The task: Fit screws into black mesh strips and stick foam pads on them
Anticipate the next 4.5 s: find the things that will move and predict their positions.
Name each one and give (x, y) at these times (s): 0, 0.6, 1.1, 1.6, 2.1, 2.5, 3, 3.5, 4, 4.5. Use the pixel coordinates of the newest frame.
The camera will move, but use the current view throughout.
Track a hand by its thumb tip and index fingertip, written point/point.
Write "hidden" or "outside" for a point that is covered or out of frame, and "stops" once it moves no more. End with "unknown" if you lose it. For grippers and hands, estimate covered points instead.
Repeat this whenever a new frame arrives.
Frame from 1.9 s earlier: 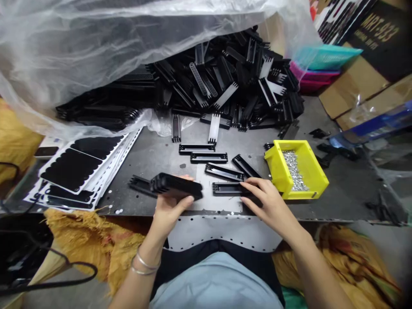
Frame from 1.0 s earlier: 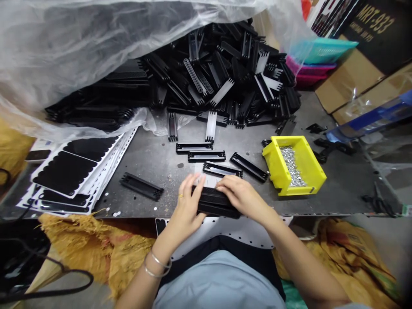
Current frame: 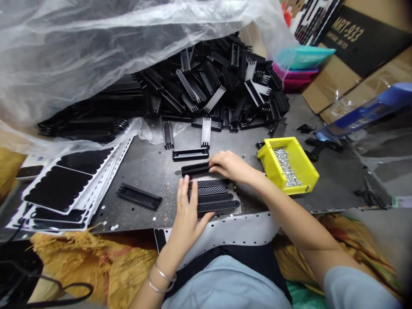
black mesh strip: (198, 168) (209, 174) (206, 175) stops
pinch of small silver screws: hidden hidden hidden (262, 161) (210, 184) stops
left hand: (211, 208)/(198, 181) (211, 203)/(202, 169) (213, 203)/(202, 169) (214, 210)/(197, 171) (202, 202)/(203, 183) (203, 188)/(206, 188) (186, 182)/(189, 180) (189, 190)/(195, 182) (187, 189)/(191, 187) (186, 192)/(190, 188)
right hand: (210, 168)/(208, 170) (256, 170)/(248, 155) (273, 164)/(267, 161) (260, 166)/(250, 165) (214, 195)/(210, 191) (218, 181)/(216, 180) (225, 176)/(224, 174) (221, 177)/(221, 178) (219, 184)/(216, 183) (221, 187)/(218, 187)

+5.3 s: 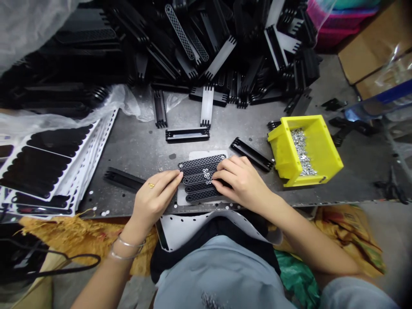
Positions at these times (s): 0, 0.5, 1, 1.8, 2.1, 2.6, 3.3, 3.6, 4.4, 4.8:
left hand: (174, 187)/(186, 176) (200, 183)/(207, 178) (187, 186)/(190, 183) (194, 200)/(190, 183) (193, 202)/(190, 182) (191, 201)/(193, 182) (190, 202)/(195, 182) (191, 203)/(192, 180) (192, 200)/(193, 171) (288, 198)/(263, 160)
right hand: (216, 180)/(216, 180) (236, 196)/(233, 184) (218, 185)/(219, 186) (240, 200)/(235, 193) (205, 190)/(204, 189) (200, 192)/(198, 188) (192, 214)/(192, 207) (189, 211)/(193, 211) (222, 187)/(212, 182) (259, 157)/(236, 153)

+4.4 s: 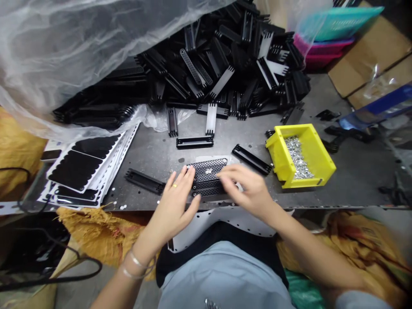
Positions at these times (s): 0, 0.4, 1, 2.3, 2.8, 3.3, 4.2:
nearly empty white backing sheet: (216, 217) (216, 217) (216, 217) (219, 225) (236, 220) stops
sheet of black foam pads: (85, 160) (85, 160) (85, 160) (85, 160) (85, 160) (85, 160) (77, 167)
black foam pad: hidden hidden hidden (202, 193) (204, 193) (210, 191) (211, 194)
left hand: (198, 195)/(199, 169) (284, 194)/(261, 162) (159, 218)/(152, 215) (188, 199)/(191, 197) (193, 193)/(194, 199) (192, 193)/(193, 198) (100, 159)/(104, 159)
right hand: (223, 180)/(215, 178) (256, 158)/(236, 156) (240, 214)/(233, 213) (200, 199)/(197, 197) (199, 200)/(196, 197) (230, 189)/(227, 189) (237, 194)/(233, 190)

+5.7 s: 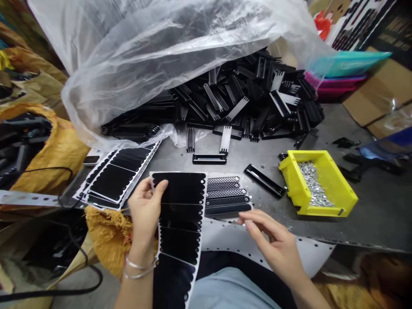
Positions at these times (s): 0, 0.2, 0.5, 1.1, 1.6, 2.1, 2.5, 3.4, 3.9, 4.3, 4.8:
sheet of black foam pads: (179, 236) (196, 240) (215, 250) (195, 247) (205, 246) (205, 246) (205, 246) (207, 243) (212, 245) stops
black foam pad: hidden hidden (247, 206) (244, 213) (212, 206) (214, 205) (223, 204) stops
black foam pad: hidden hidden hidden hidden hidden hidden hidden (312, 246) (212, 196) (215, 196) (222, 193)
left hand: (165, 181)/(157, 176) (180, 200)/(183, 202) (245, 210)/(247, 217) (244, 223)/(245, 222) (202, 201)/(206, 203) (204, 200)/(204, 206) (204, 199)/(203, 205) (258, 219)/(262, 212) (200, 196)/(204, 195) (204, 193)/(204, 200) (203, 192)/(202, 199)
right hand: (249, 223)/(242, 216) (248, 218)/(240, 206) (263, 220)/(257, 205) (248, 203)/(240, 195) (213, 206)/(210, 204) (222, 206)/(218, 200) (243, 197)/(238, 198) (307, 221)/(311, 205) (214, 196)/(209, 197) (221, 197)/(217, 193) (247, 190)/(241, 186)

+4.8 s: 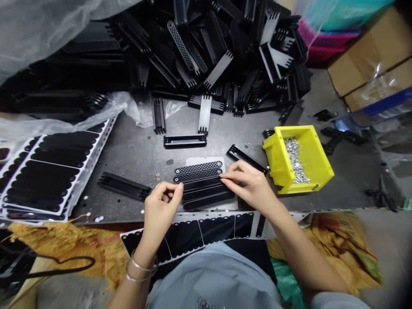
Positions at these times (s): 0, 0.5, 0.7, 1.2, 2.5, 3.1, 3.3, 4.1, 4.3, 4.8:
sheet of black foam pads: (196, 233) (199, 238) (201, 243) (192, 239) (192, 239) (198, 242) (203, 244) (196, 236) stops
black foam pad: hidden hidden (245, 219) (187, 180) (197, 175) stops
black foam pad: hidden hidden hidden hidden hidden hidden (230, 220) (182, 173) (182, 173) (197, 169)
left hand: (180, 187)/(179, 195) (240, 219)/(242, 222) (226, 218)/(229, 221) (175, 190)/(177, 184) (174, 179)/(173, 180) (223, 218)/(224, 226) (220, 220)/(221, 231) (170, 172)/(178, 171) (174, 172)/(179, 173) (176, 171)/(177, 176)
right hand: (230, 180)/(224, 176) (255, 223)/(247, 216) (251, 238)/(248, 233) (195, 186)/(185, 182) (226, 173)/(218, 170) (241, 227)/(237, 219) (235, 230)/(229, 221) (183, 176)/(182, 178) (182, 176)/(181, 178) (216, 166)/(213, 167)

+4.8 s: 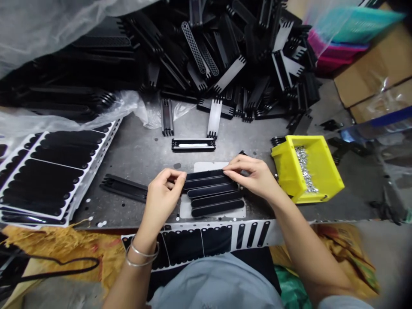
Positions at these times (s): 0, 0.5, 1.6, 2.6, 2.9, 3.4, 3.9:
nearly empty white backing sheet: hidden hidden (258, 228) (252, 255) (231, 253) (221, 251) (221, 251)
black foam pad: (205, 174) (217, 171) hidden hidden hidden hidden hidden
black foam pad: hidden hidden (213, 258) (203, 298) outside (200, 217) (205, 212)
left hand: (185, 175)/(184, 180) (219, 212)/(213, 166) (212, 223)/(216, 226) (207, 245)/(204, 257) (177, 231)/(177, 236) (182, 218)/(186, 215) (191, 210)/(191, 216)
right hand: (226, 172)/(223, 172) (266, 188)/(261, 175) (283, 222)/(275, 212) (217, 268)/(201, 259) outside (208, 220)/(199, 217) (210, 219)/(201, 215)

